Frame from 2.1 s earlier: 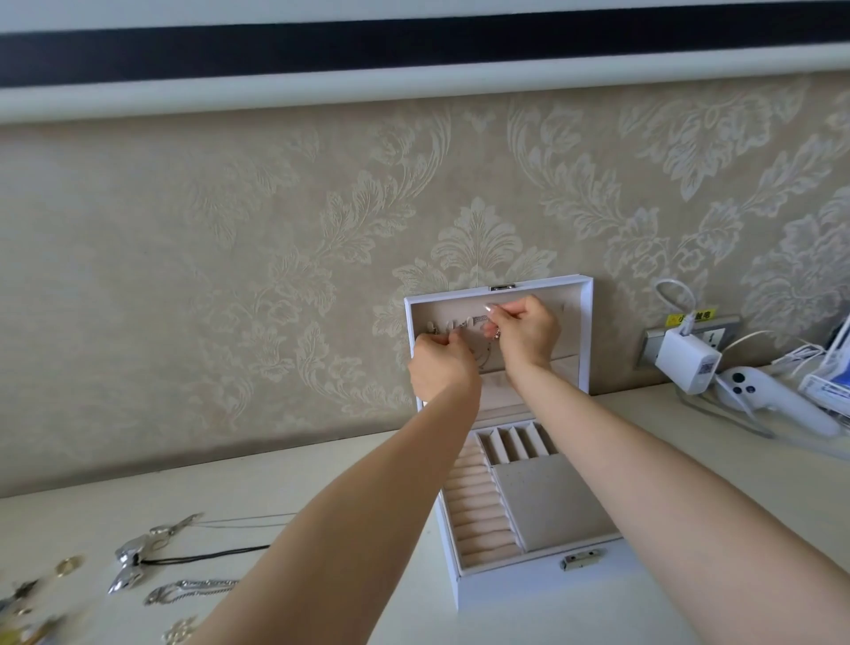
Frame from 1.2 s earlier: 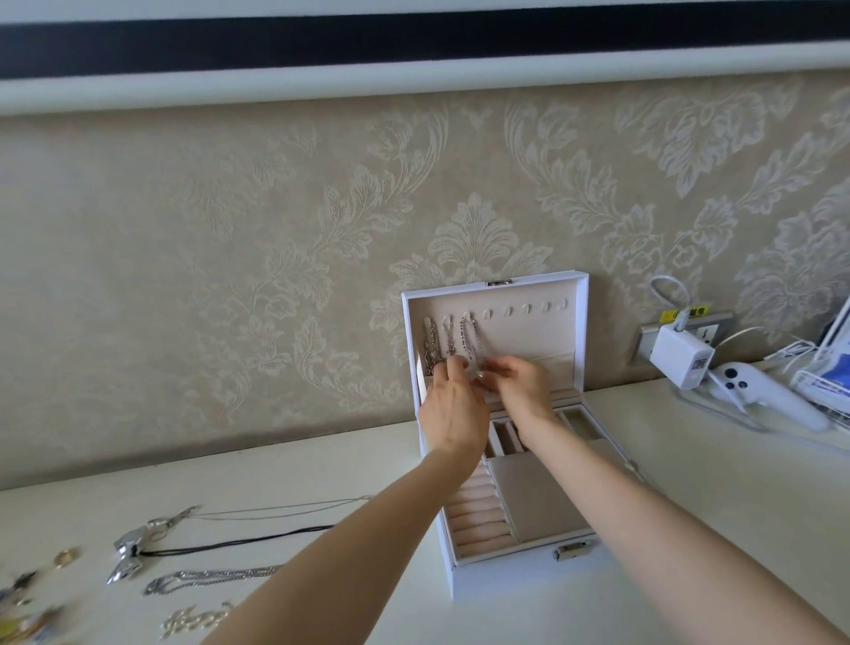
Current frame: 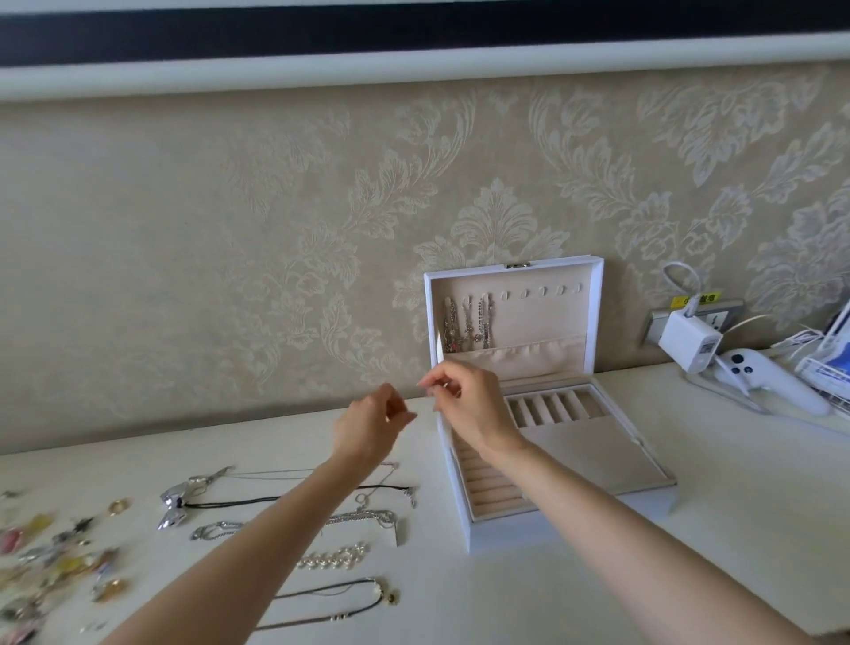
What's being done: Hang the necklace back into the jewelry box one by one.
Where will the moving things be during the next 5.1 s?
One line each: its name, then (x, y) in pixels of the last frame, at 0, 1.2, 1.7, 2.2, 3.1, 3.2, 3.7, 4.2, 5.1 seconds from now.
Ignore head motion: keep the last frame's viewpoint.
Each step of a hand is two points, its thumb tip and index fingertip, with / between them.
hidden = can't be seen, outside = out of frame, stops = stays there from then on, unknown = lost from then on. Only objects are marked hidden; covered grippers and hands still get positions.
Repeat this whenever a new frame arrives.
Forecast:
thin silver necklace with whale-tail pendant: (228, 475) (228, 475) (273, 475) (353, 428) (428, 367) (432, 365) (477, 348) (498, 357) (505, 321)
left hand: (413, 409)/(401, 409) (360, 454)/(355, 450) (320, 446)/(322, 443) (333, 407)/(343, 422) (415, 372)/(422, 351) (418, 367)/(432, 348) (465, 346)/(473, 337) (483, 321)/(481, 325) (502, 349)/(510, 353)
right hand: (438, 388)/(424, 388) (375, 442)/(376, 431) (389, 407)/(378, 398) (378, 437)/(379, 440) (438, 362)/(436, 364) (448, 356)/(445, 358) (489, 344)/(483, 344) (508, 358)/(502, 358) (502, 305)/(506, 301)

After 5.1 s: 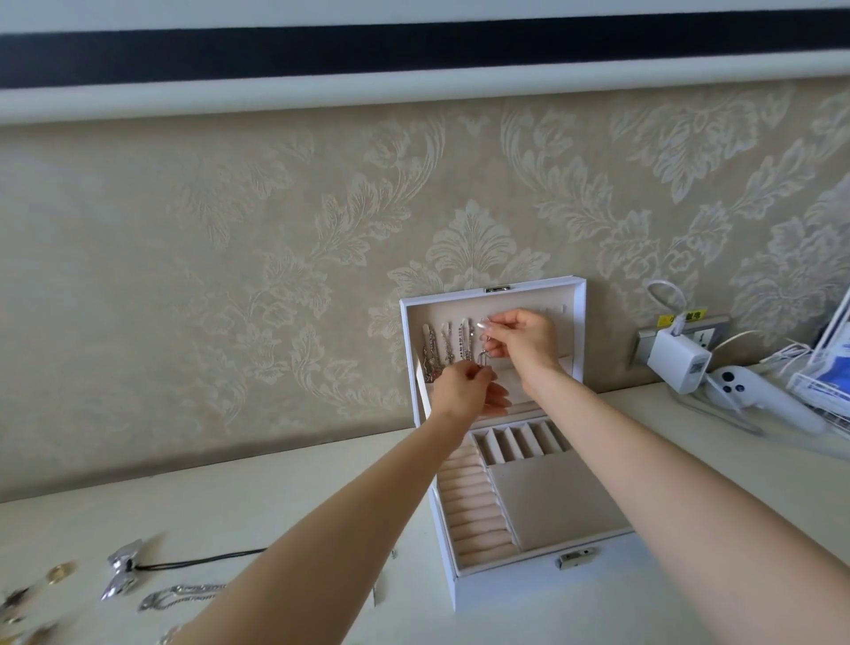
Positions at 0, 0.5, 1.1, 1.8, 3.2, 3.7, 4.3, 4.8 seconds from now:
left hand: (485, 376)/(494, 380) (476, 366)/(491, 369) (484, 381)/(494, 391) (485, 387)/(491, 398) (501, 381)/(497, 383) (474, 365)/(477, 370) (470, 371)/(478, 365) (472, 378)/(473, 370)
right hand: (483, 330)/(487, 325) (485, 313)/(493, 316) (498, 353)/(494, 348) (490, 353)/(491, 352) (487, 407)/(485, 380) (517, 407)/(513, 402) (520, 356)/(523, 351) (514, 371)/(505, 365)

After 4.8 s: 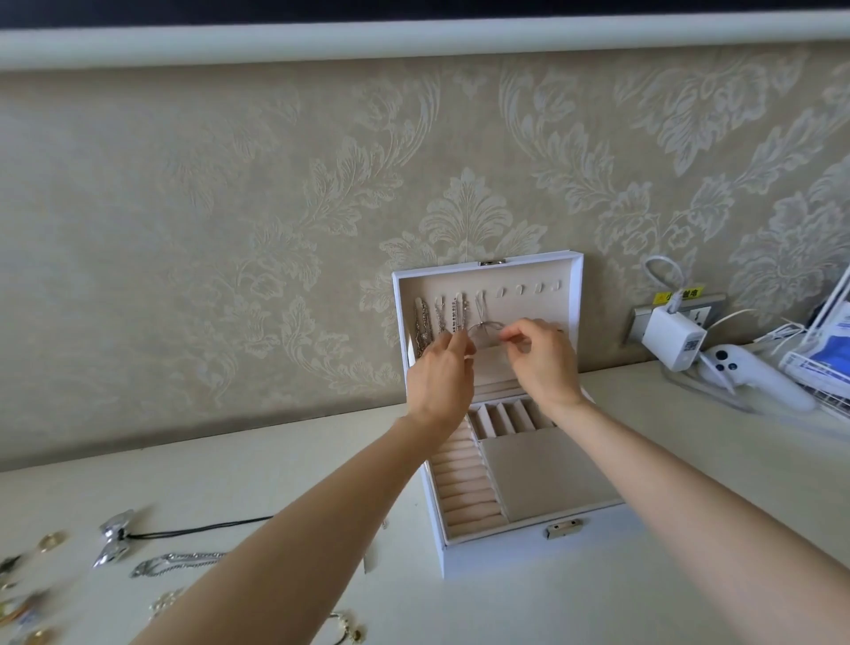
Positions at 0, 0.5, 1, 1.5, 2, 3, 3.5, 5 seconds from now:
black cord necklace with silver bow: (131, 537) (131, 537) (168, 534) (270, 487) (347, 438) (483, 377) (496, 395) (507, 386)
left hand: (465, 352)/(467, 345) (339, 459)/(338, 453) (355, 496)/(354, 484) (323, 467)/(348, 457) (334, 440)/(345, 444) (465, 361)/(486, 381) (498, 386)/(493, 392) (496, 368)/(490, 364)
right hand: (508, 347)/(498, 340) (374, 454)/(360, 458) (358, 487)/(367, 482) (375, 426)/(378, 426) (351, 438)/(368, 466) (486, 359)/(486, 381) (517, 380)/(486, 369) (521, 363)/(539, 387)

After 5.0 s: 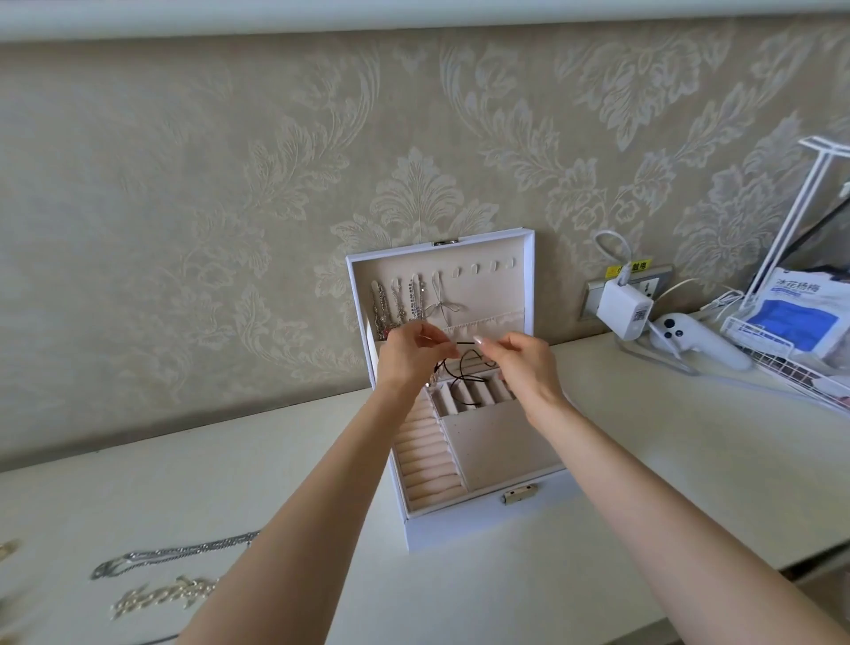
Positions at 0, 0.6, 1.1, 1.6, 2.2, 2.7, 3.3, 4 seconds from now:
black cord necklace with silver bow: (462, 363) (462, 329) (462, 317) (464, 298) (465, 304) stops
left hand: (454, 347)/(448, 343) (461, 293)/(459, 287) (454, 287)/(452, 277) (437, 270)/(435, 268) (441, 281)/(434, 280) (459, 314)/(452, 312) (456, 337)/(456, 332) (467, 373)/(473, 346)
right hand: (478, 341)/(495, 362) (470, 285)/(466, 288) (465, 290)/(464, 288) (462, 271)/(469, 267) (460, 280)/(466, 275) (480, 315)/(477, 308) (466, 329)/(461, 328) (485, 338)/(477, 334)

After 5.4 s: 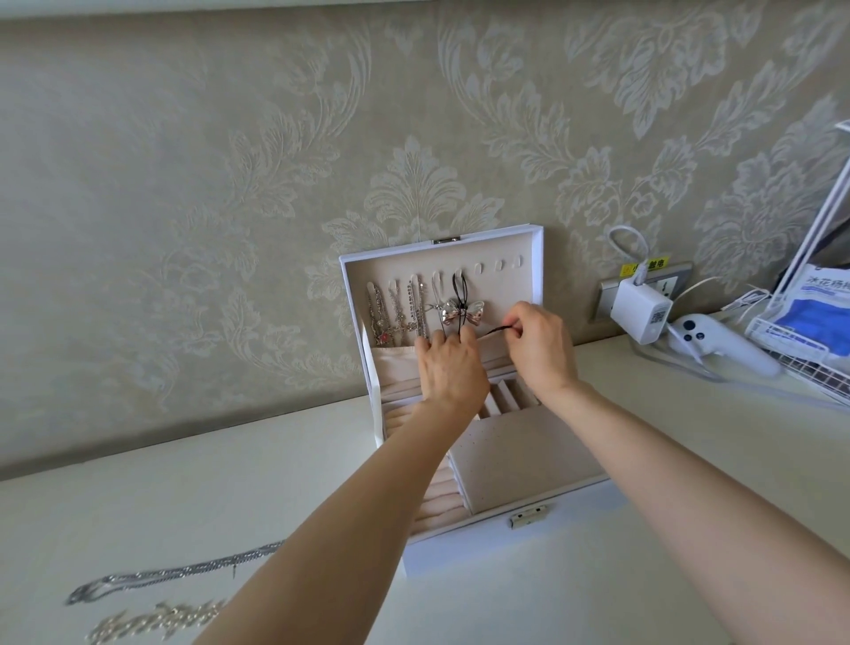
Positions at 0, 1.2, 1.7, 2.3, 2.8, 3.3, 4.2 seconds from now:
long silver chain necklace: (183, 571) (183, 571) (183, 571) (183, 571) (294, 529) (323, 490) (371, 458)
left hand: (467, 357)/(467, 331) (454, 350)/(467, 319) (412, 378)/(416, 368) (319, 545)/(307, 518) (330, 474)/(317, 476) (352, 450)/(352, 444) (390, 397)/(390, 406)
right hand: (519, 329)/(509, 323) (528, 331)/(513, 318) (444, 362)/(427, 359) (324, 488)/(319, 487) (321, 497)/(322, 452) (377, 415)/(372, 421) (416, 414)/(400, 380)

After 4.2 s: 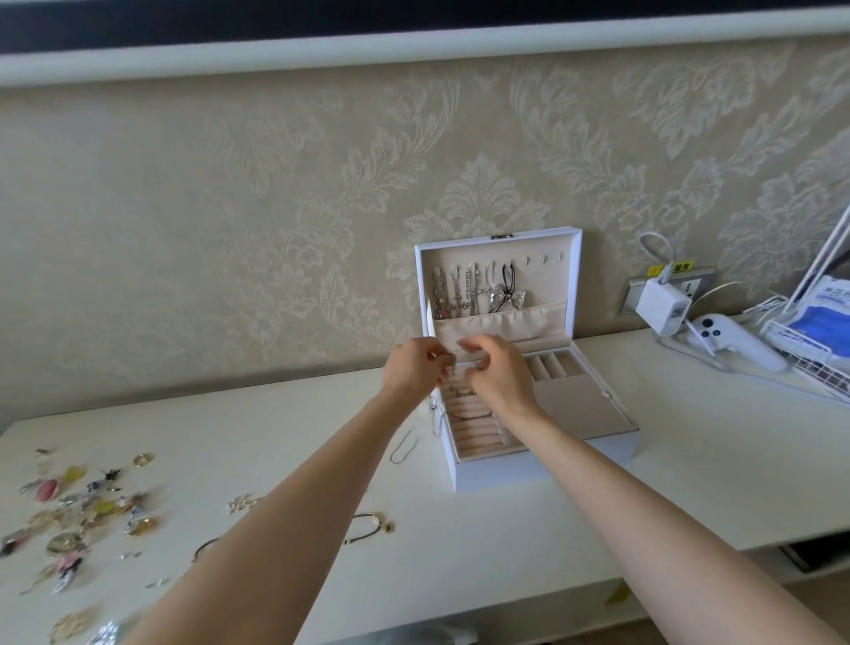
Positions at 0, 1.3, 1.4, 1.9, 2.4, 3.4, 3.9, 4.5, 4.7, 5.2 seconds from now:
long silver chain necklace: (436, 399) (475, 374) (472, 371) (477, 369) (477, 353) (490, 367) (491, 339) (503, 356) (507, 348) (522, 313)
left hand: (448, 358)/(448, 366) (452, 337)/(451, 348) (455, 334)/(456, 346) (470, 328)/(474, 336) (470, 372)/(473, 384) (483, 340)/(484, 353) (454, 373)/(450, 391) (513, 327)/(511, 334) (511, 305)/(514, 322) (523, 260)/(518, 271)
right hand: (468, 373)/(457, 347) (516, 336)/(514, 342) (508, 343)/(506, 350) (479, 360)/(460, 329) (503, 300)/(499, 321) (478, 322)/(488, 339) (525, 292)/(516, 307) (505, 308)/(510, 327) (524, 293)/(532, 315) (540, 278)/(540, 283)

